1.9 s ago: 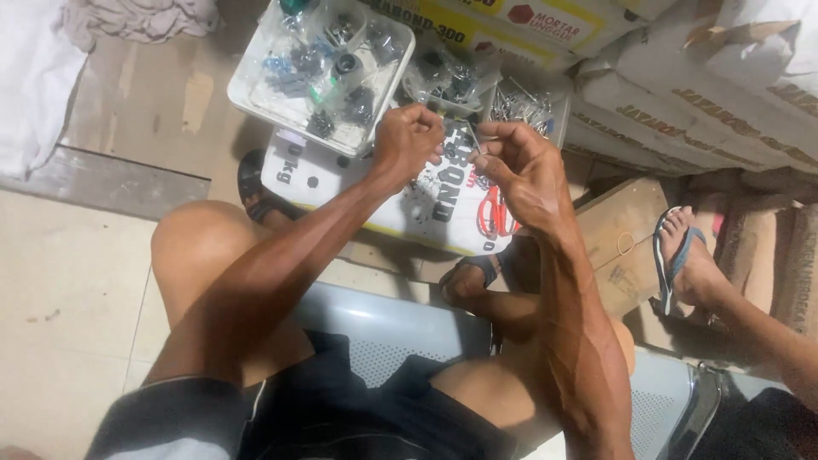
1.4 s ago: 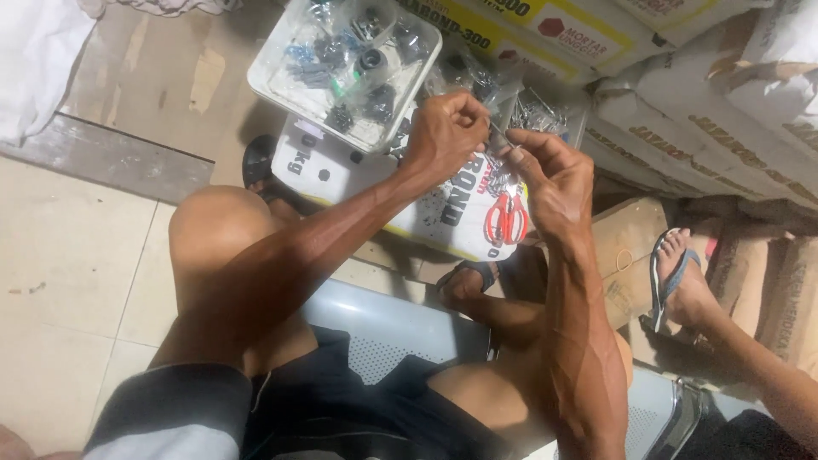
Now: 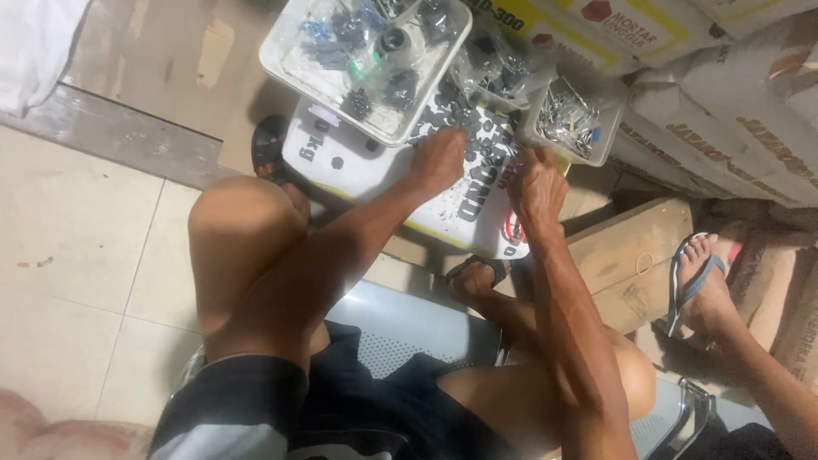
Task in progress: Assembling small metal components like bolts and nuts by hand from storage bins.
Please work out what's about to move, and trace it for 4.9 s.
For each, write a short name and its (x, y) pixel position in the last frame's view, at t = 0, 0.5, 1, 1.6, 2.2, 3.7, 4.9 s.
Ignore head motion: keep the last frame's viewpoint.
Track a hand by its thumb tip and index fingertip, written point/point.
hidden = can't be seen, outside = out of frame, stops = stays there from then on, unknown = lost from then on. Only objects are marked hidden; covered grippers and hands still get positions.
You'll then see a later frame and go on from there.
silver blind rivet: hidden hidden hidden (591, 149) (557, 150) hidden hidden
left hand: (456, 151)/(459, 149) (461, 134)/(460, 139) (483, 121)/(487, 120) (532, 103)/(533, 94) (550, 116)/(551, 108) (524, 156)/(524, 153) (467, 139)/(471, 137)
right hand: (515, 176)/(517, 158) (518, 170)/(518, 162) (507, 171)/(514, 164) (607, 155)/(608, 142) (573, 156)/(578, 146) (505, 162)/(515, 158) (521, 165)/(520, 161)

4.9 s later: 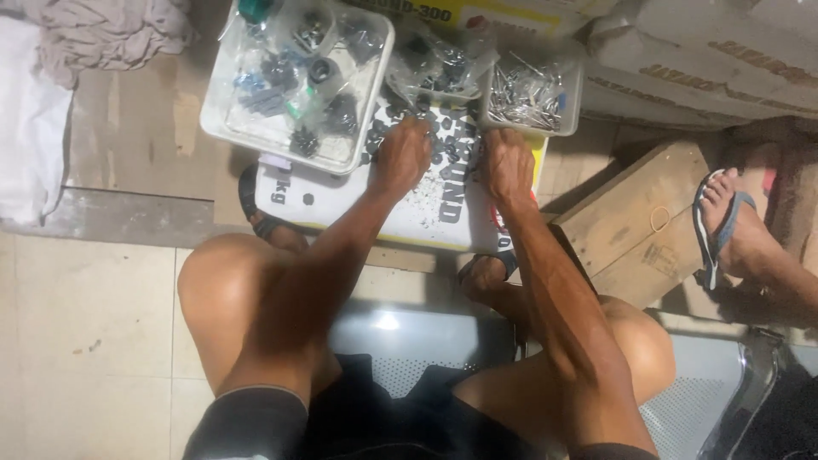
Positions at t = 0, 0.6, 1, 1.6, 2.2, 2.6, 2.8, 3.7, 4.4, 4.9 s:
silver blind rivet: hidden (509, 129) (486, 144) (481, 137) (480, 126) (467, 119) hidden hidden hidden hidden
left hand: (423, 140)/(428, 136) (428, 132)/(431, 137) (452, 133)/(450, 122) (466, 137)/(477, 142) (459, 107)/(469, 112) (456, 115)/(467, 117) (454, 114)/(462, 110) (418, 159)/(422, 152) (417, 146)/(418, 150) (435, 142)/(446, 138)
right hand: (491, 149)/(488, 146) (518, 149)/(514, 145) (500, 163)/(487, 162) (491, 144)/(483, 142) (450, 129)/(471, 84) (460, 125)/(475, 92) (455, 124)/(463, 95) (487, 153)/(481, 153) (482, 163)/(484, 157) (494, 164)/(496, 157)

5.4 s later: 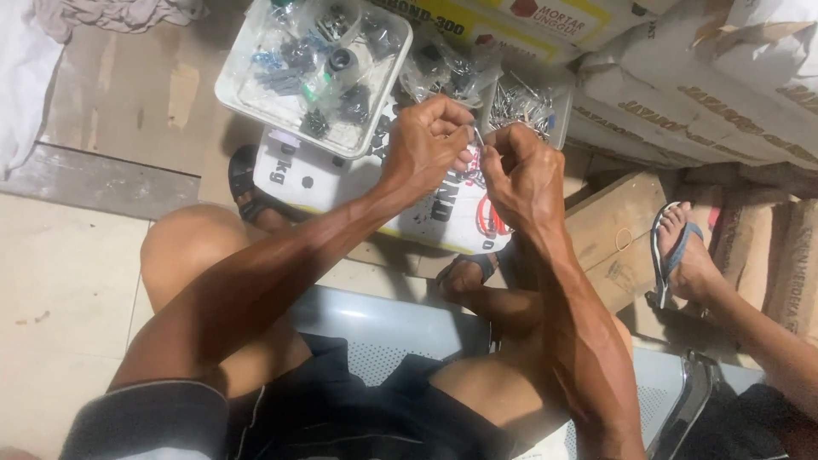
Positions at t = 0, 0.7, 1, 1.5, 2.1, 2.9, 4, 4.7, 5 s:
silver blind rivet: hidden hidden hidden hidden hidden (509, 139) (500, 146) (486, 130) (490, 136)
left hand: (467, 131)/(473, 120) (469, 113)/(476, 117) (462, 111)/(472, 114) (454, 151)/(454, 153) (424, 138)/(439, 134) (425, 138)/(424, 146) (446, 136)/(452, 129) (465, 111)/(459, 101) (477, 130)/(484, 124)
right hand: (490, 150)/(485, 148) (478, 138)/(480, 126) (465, 137)/(472, 109) (457, 153)/(467, 146) (481, 164)/(472, 142) (518, 172)/(514, 173) (508, 166)/(501, 145) (507, 150)/(494, 126) (507, 142)/(496, 125)

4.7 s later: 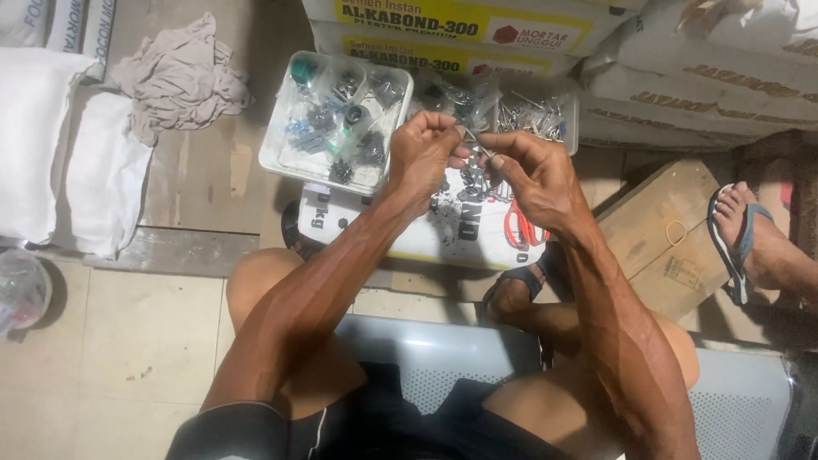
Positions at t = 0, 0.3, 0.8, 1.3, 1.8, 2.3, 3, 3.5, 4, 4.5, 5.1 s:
silver blind rivet: hidden hidden hidden hidden hidden (500, 168) (473, 142) (468, 153) hidden hidden hidden
left hand: (458, 132)/(453, 125) (474, 147)/(480, 140) (466, 186)/(462, 178) (457, 168)/(455, 162) (438, 174)/(444, 171) (443, 163)/(446, 168) (465, 128)/(467, 130) (456, 159)/(463, 154) (464, 170)/(461, 169) (435, 187)/(436, 186) (451, 169)/(453, 174)
right hand: (501, 158)/(484, 139) (500, 151)/(488, 138) (485, 186)/(478, 175) (495, 184)/(490, 182) (505, 200)/(504, 189) (513, 168)/(495, 158) (481, 157)/(482, 148) (473, 158)/(474, 159) (494, 183)/(494, 185) (507, 203)/(508, 197) (514, 170)/(508, 161)

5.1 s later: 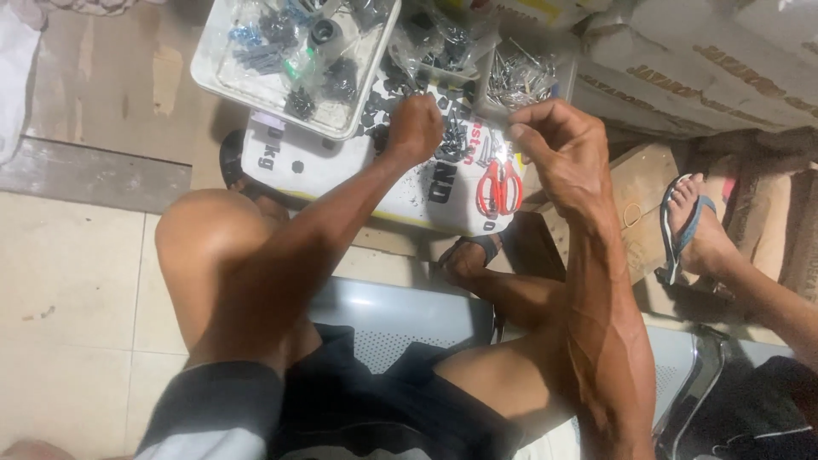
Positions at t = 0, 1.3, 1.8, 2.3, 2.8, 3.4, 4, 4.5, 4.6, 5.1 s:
silver blind rivet: (507, 124) (501, 103) hidden hidden hidden hidden hidden hidden hidden hidden
silver blind rivet: hidden hidden hidden hidden hidden (499, 117) (481, 111) (473, 96) (471, 82) (475, 97)
left hand: (434, 117)/(435, 122) (477, 101)/(482, 106) (416, 131)/(415, 126) (406, 120)/(411, 117) (422, 94)/(419, 120) (455, 88)/(455, 97) (472, 91)/(470, 87) (468, 87)/(476, 95) (463, 73)/(471, 75) (463, 94)/(467, 105)
right hand: (518, 130)/(513, 118) (483, 103)/(493, 78) (463, 144)/(463, 138) (482, 134)/(484, 133) (490, 130)/(480, 113) (506, 124)/(502, 134) (494, 125)/(489, 137) (482, 100)/(471, 103) (473, 92)/(478, 81) (467, 112)/(471, 92)

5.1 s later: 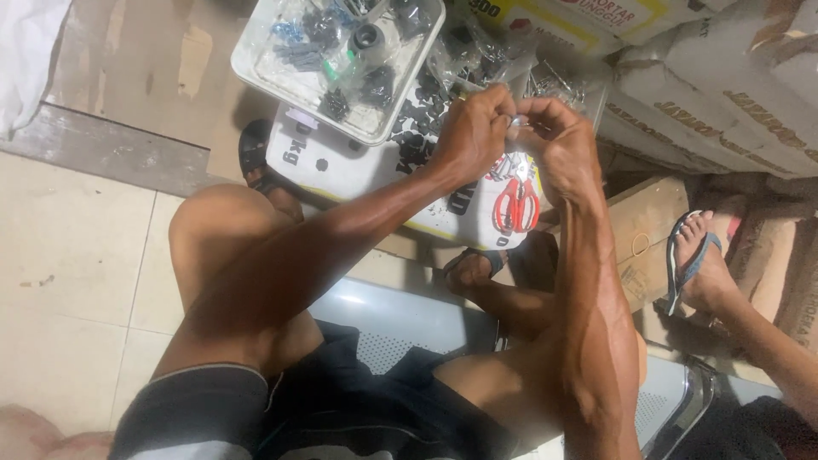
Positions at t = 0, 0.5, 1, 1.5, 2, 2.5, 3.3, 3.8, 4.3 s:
silver blind rivet: hidden hidden hidden hidden (532, 132) (511, 127) (529, 118) hidden hidden
left hand: (504, 116)/(508, 128) (438, 157)/(436, 145) (438, 142)/(438, 131) (439, 132)/(436, 134) (493, 135)/(496, 124) (495, 115)/(499, 99) (505, 118)/(516, 116) (436, 161)/(433, 149) (443, 145)/(443, 150)
right hand: (508, 135)/(515, 116) (489, 155)/(485, 139) (514, 159)/(512, 169) (522, 153)/(519, 152) (545, 143)/(541, 136) (533, 146)/(524, 144) (517, 129)/(532, 104) (498, 166)/(499, 152) (507, 186)/(503, 174)

